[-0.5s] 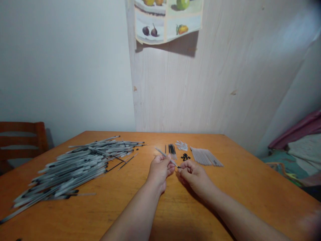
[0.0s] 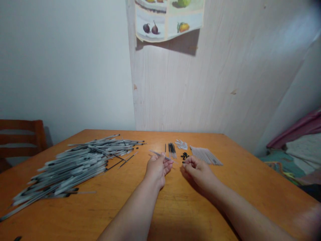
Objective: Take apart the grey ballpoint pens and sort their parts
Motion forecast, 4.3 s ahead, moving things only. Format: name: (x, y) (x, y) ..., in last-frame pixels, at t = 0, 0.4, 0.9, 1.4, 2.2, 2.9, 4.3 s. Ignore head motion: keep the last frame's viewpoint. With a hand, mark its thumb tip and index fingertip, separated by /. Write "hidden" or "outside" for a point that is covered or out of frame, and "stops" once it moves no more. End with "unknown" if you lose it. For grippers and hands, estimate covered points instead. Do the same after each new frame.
grey translucent pen barrel: (161, 155) (160, 156) (161, 156) (160, 156) (146, 152) (149, 152) (158, 150)
small black pen tip: (184, 162) (192, 159) (189, 157) hidden hidden hidden hidden
thin black ink refill: hidden hidden hidden hidden (173, 157) (178, 149) hidden
left hand: (163, 153)/(163, 157) (163, 153)/(162, 157) (164, 152)/(163, 157) (164, 153)/(164, 157) (150, 148)/(151, 153) (153, 148)/(153, 153) (165, 151)/(164, 156)
right hand: (184, 165)/(186, 168) (194, 161)/(195, 163) (192, 159)/(190, 159) (182, 163)/(182, 167) (190, 164)/(190, 169) (184, 154)/(186, 157) (170, 158)/(171, 161)

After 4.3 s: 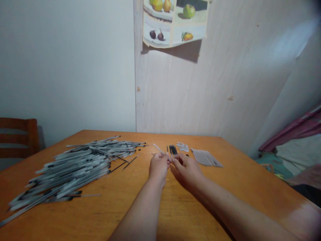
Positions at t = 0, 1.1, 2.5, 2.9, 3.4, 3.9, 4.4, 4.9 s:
grey translucent pen barrel: (161, 152) (203, 156) (201, 156) hidden hidden hidden hidden hidden
left hand: (169, 153)/(167, 158) (173, 157)/(173, 160) (174, 156)/(173, 159) (173, 156)/(172, 159) (166, 153)/(165, 156) (148, 153)/(146, 153) (103, 177)/(105, 174) (87, 183)/(92, 182)
right hand: (174, 160)/(174, 163) (208, 163)/(209, 167) (207, 158)/(209, 165) (202, 159)/(205, 167) (195, 162)/(199, 169) (195, 164)/(198, 170) stops

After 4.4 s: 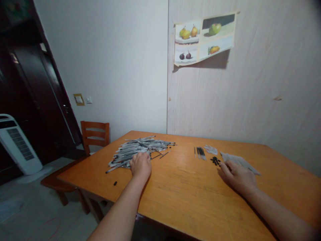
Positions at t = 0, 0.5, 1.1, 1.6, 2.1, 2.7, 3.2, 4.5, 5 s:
grey translucent pen barrel: hidden hidden (137, 155) (185, 151) (207, 157) (205, 150) (204, 151) (188, 151) (190, 152)
clear pen cap: hidden hidden hidden hidden hidden hidden (211, 164) (210, 164) (219, 150)
left hand: (148, 159)/(149, 159) (140, 162)/(141, 162) (142, 160)/(143, 161) (183, 154)/(185, 154) (202, 158)/(204, 154) (205, 156)/(207, 158) (207, 153)/(208, 155) (191, 152)/(191, 154) (193, 153)/(194, 156)
right hand: (221, 166)/(227, 172) (221, 166)/(226, 172) (221, 165)/(226, 172) (221, 162)/(222, 168) unknown

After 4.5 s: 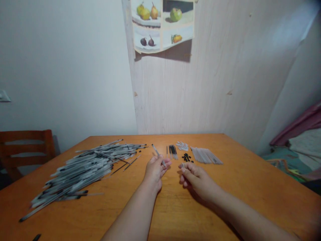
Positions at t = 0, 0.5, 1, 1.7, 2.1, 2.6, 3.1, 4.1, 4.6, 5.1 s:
grey translucent pen barrel: (159, 155) (160, 155) (161, 156) (161, 156) (161, 156) (161, 156) (161, 156) (176, 156) (175, 152) (168, 155)
clear pen cap: (181, 167) (189, 148) (190, 142) (186, 143) (186, 143) (186, 144) hidden hidden hidden hidden
left hand: (162, 156)/(162, 158) (164, 157)/(165, 159) (164, 157)/(166, 160) (165, 156)/(166, 160) (165, 156)/(166, 160) (165, 156)/(166, 160) (165, 156)/(166, 160) (177, 162)/(178, 161) (181, 157)/(181, 157) (173, 154)/(176, 157)
right hand: (181, 168)/(181, 174) (188, 151)/(189, 153) (191, 143)/(190, 143) (187, 143)/(186, 144) (186, 144)/(186, 145) (184, 146)/(186, 145) (188, 139)/(190, 145) (180, 146)/(179, 152) (185, 153)/(187, 156) (185, 158)/(180, 168)

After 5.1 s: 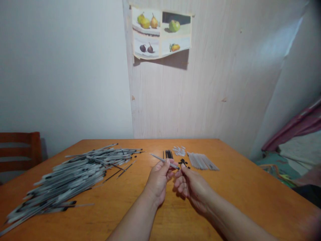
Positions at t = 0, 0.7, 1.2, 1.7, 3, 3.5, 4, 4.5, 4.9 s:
grey translucent pen barrel: (165, 161) (165, 163) (165, 163) (165, 164) (163, 166) (158, 164) (158, 165) stops
small black pen tip: hidden (178, 171) (177, 172) (177, 173) (176, 174) (187, 164) (187, 169) (189, 170) hidden
left hand: (170, 160)/(173, 163) (171, 160)/(172, 166) (171, 160)/(172, 167) (170, 160)/(171, 167) (165, 160)/(168, 167) (158, 160)/(161, 165) (159, 160)/(162, 165) (159, 160)/(162, 165) (163, 161)/(165, 166)
right hand: (182, 165)/(176, 175) (177, 170)/(180, 177) (177, 170)/(179, 178) (175, 173)/(178, 178) (176, 176)/(179, 176) (188, 166)/(190, 168) (188, 171)/(189, 170) (194, 167)/(194, 170) (178, 175)/(178, 178)

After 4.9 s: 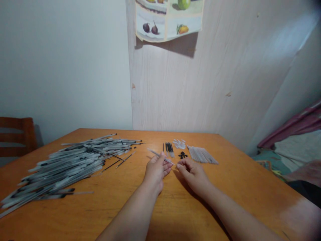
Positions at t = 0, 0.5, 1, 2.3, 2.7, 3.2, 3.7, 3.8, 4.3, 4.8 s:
grey translucent pen barrel: (161, 157) (157, 154) (144, 151) (150, 152) (151, 153) (149, 152) (150, 153) (152, 153) (164, 153) (205, 153)
thin black ink refill: hidden (171, 161) (183, 153) (200, 153) (183, 148) (172, 149) stops
left hand: (164, 153)/(165, 158) (162, 151)/(163, 156) (144, 148)/(147, 151) (157, 150)/(158, 155) (156, 148)/(157, 155) (155, 148)/(157, 154) (156, 149)/(158, 154) (157, 149)/(160, 155) (170, 152)/(171, 158) (167, 153)/(166, 158)
right hand: (178, 166)/(178, 169) (182, 167)/(182, 171) (197, 160)/(198, 164) (208, 161)/(208, 165) (190, 157)/(192, 162) (177, 154)/(178, 156) (176, 154)/(177, 157) (174, 155)/(174, 158) (172, 161)/(174, 167) (210, 160)/(212, 164)

